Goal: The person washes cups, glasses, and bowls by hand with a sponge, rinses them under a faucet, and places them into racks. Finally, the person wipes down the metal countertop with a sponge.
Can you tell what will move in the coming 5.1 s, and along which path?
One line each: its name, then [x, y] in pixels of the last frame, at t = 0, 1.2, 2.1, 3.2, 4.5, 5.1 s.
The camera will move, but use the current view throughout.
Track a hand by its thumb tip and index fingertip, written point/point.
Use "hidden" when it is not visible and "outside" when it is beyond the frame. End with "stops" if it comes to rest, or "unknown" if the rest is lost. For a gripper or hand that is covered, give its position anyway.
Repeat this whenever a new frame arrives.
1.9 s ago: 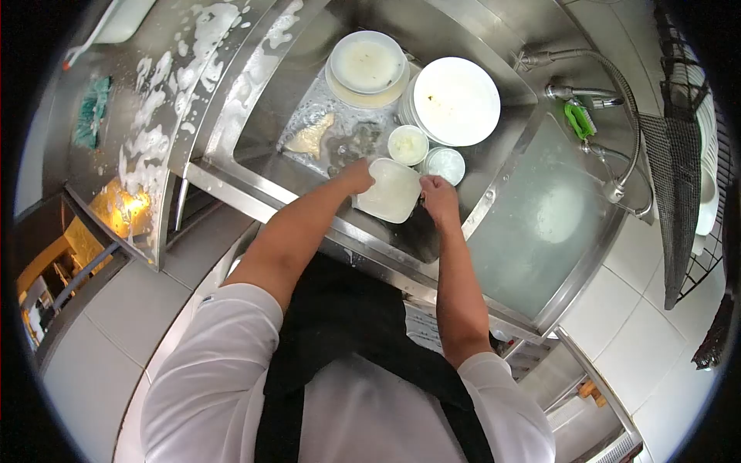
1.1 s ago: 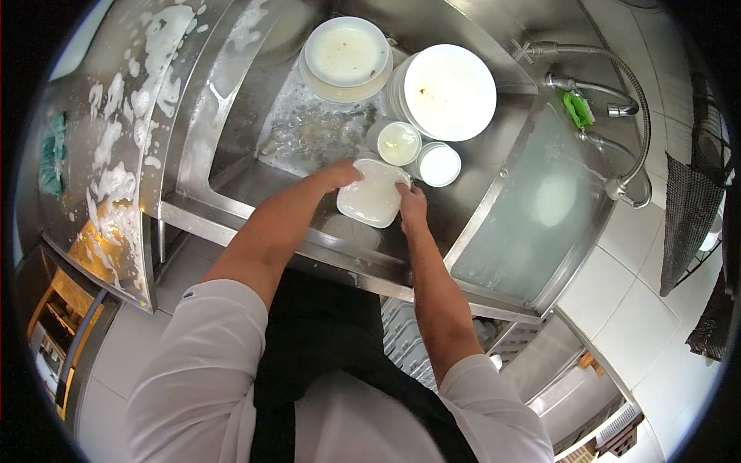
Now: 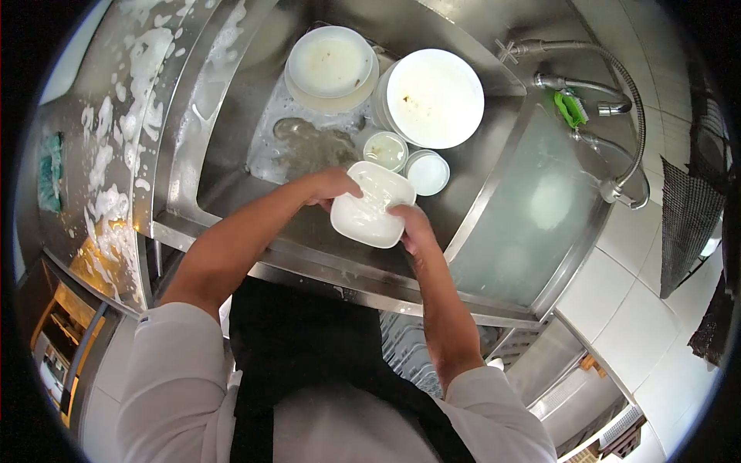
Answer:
stack of square white bowls: [373, 205] [449, 103] stops
square white bowl: hidden [367, 199] [366, 199] [453, 102] [235, 165] [216, 185]
left hand: [363, 193]/[363, 187] [345, 157]/[337, 149] [353, 183]/[345, 170] [418, 95]/[407, 78] [222, 179]/[227, 150] [208, 198]/[217, 166]
right hand: [391, 207]/[389, 199] [573, 108]/[587, 102] [402, 196]/[403, 193] [478, 119]/[485, 110] unknown

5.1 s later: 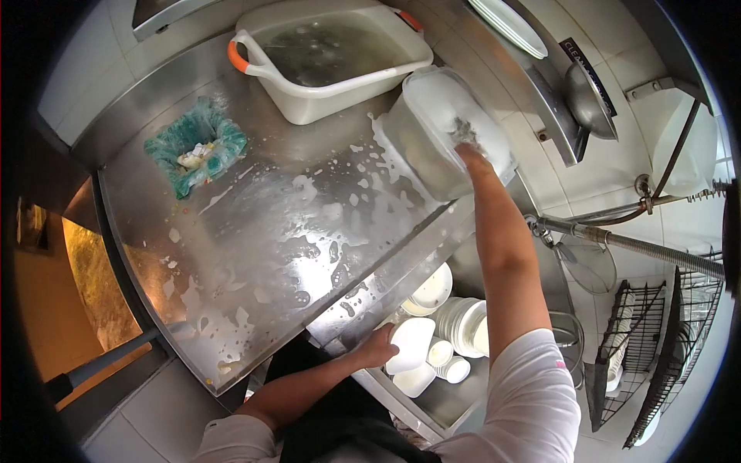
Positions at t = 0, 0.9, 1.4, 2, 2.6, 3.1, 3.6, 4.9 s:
square white bowl: [410, 345] [434, 338] [460, 356] [464, 352] [460, 364] [479, 347] [463, 368] [407, 262]
soapy blue-green sponge: [463, 133] [443, 343] [469, 349] [490, 351] [488, 378] [512, 351] [487, 356] [443, 351]
left hand: [396, 348]/[397, 330] [418, 349]/[421, 328] [451, 362]/[454, 340] [450, 359]/[452, 337] [450, 351]/[452, 340] [466, 349]/[464, 340] [453, 351]/[450, 343] [390, 273]/[389, 273]
right hand: [449, 153]/[455, 134] [425, 347]/[434, 330] [450, 355]/[450, 342] [472, 355]/[477, 343] [485, 364]/[473, 348] [490, 343]/[494, 332] [475, 352]/[477, 341] [435, 337]/[428, 332]

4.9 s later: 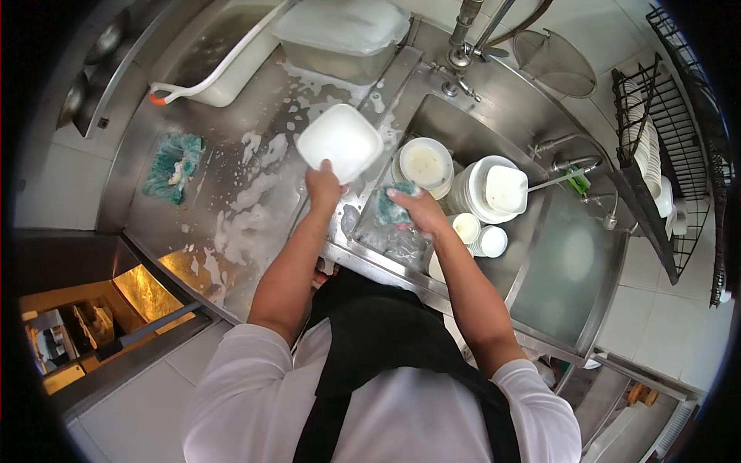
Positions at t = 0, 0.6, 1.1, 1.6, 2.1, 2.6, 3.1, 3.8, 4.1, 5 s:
square white bowl: [339, 142] [310, 135] stops
square white bowl: [506, 189] [506, 189] [506, 185] [507, 185] [467, 206] [437, 202] [424, 210] [458, 193] [484, 187] [460, 192]
soapy blue-green sponge: [397, 203] [514, 209] [509, 192] [526, 193] [464, 210] [434, 209] [441, 205] [469, 192] [484, 185] [496, 196]
left hand: [330, 159]/[335, 161] [395, 178]/[395, 183] [487, 186]/[483, 178] [491, 180]/[487, 172] [462, 213]/[459, 198] [430, 212]/[429, 192] [398, 206]/[411, 197] [454, 201]/[461, 183] [467, 217]/[474, 201] [437, 175]/[447, 171]
right hand: [392, 194]/[392, 196] [513, 211]/[512, 208] [510, 194]/[513, 190] [524, 197]/[529, 190] [465, 222]/[463, 205] [441, 225]/[431, 210] [447, 231]/[437, 210] [487, 181]/[470, 182] [470, 206]/[476, 190] [485, 188]/[468, 181]

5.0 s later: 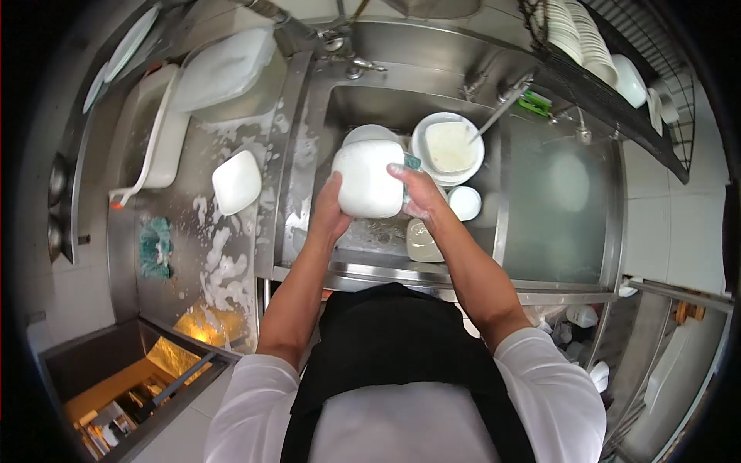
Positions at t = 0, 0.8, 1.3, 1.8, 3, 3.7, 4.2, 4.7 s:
square white bowl: [369, 178] [328, 197] [241, 191] [234, 179] stops
square white bowl: [449, 146] [449, 146] [449, 146] [449, 146] [448, 143] [391, 185] [343, 185] [317, 217]
soapy blue-green sponge: [411, 166] [327, 215] [339, 206] [402, 208] [480, 167] [396, 176] [344, 202] [334, 220]
left hand: [338, 173]/[354, 162] [305, 201]/[325, 182] [241, 211]/[245, 201] [245, 194]/[256, 206] [427, 143]/[419, 138] [379, 195]/[383, 175] [326, 206]/[333, 183] [309, 185]/[340, 182]
right hand: [389, 164]/[377, 162] [344, 230]/[330, 220] [331, 218]/[330, 206] [398, 219]/[400, 202] [479, 167]/[481, 162] [399, 194]/[389, 179] [354, 220]/[345, 199] [342, 242]/[329, 225]

